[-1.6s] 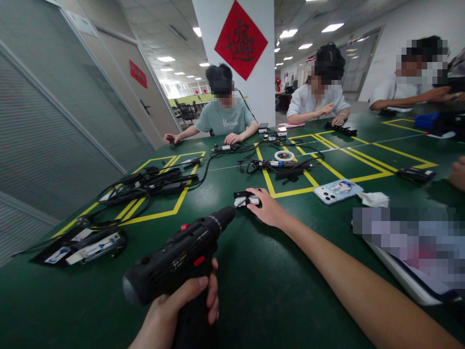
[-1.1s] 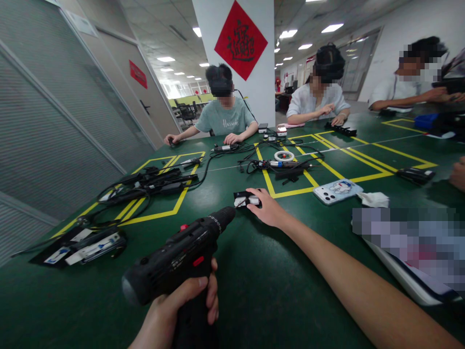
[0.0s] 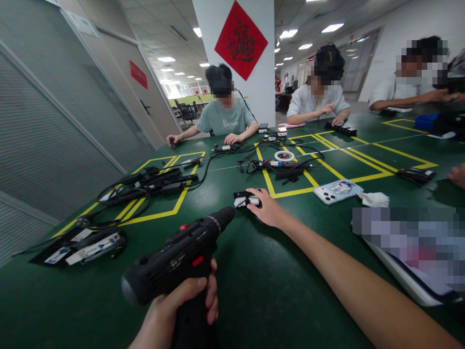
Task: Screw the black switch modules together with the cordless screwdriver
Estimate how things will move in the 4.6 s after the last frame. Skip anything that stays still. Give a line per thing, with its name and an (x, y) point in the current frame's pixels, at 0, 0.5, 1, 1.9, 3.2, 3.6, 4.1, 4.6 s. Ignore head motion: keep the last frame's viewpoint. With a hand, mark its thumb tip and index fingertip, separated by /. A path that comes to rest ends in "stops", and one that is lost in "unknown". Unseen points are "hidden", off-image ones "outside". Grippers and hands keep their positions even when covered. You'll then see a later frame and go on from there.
left hand: (207, 273)/(216, 265) (207, 272)/(217, 266) (207, 273)/(216, 265) (208, 271)/(220, 264) (204, 271)/(216, 255) (204, 275)/(214, 257) (205, 276)/(215, 262) (206, 275)/(219, 264)

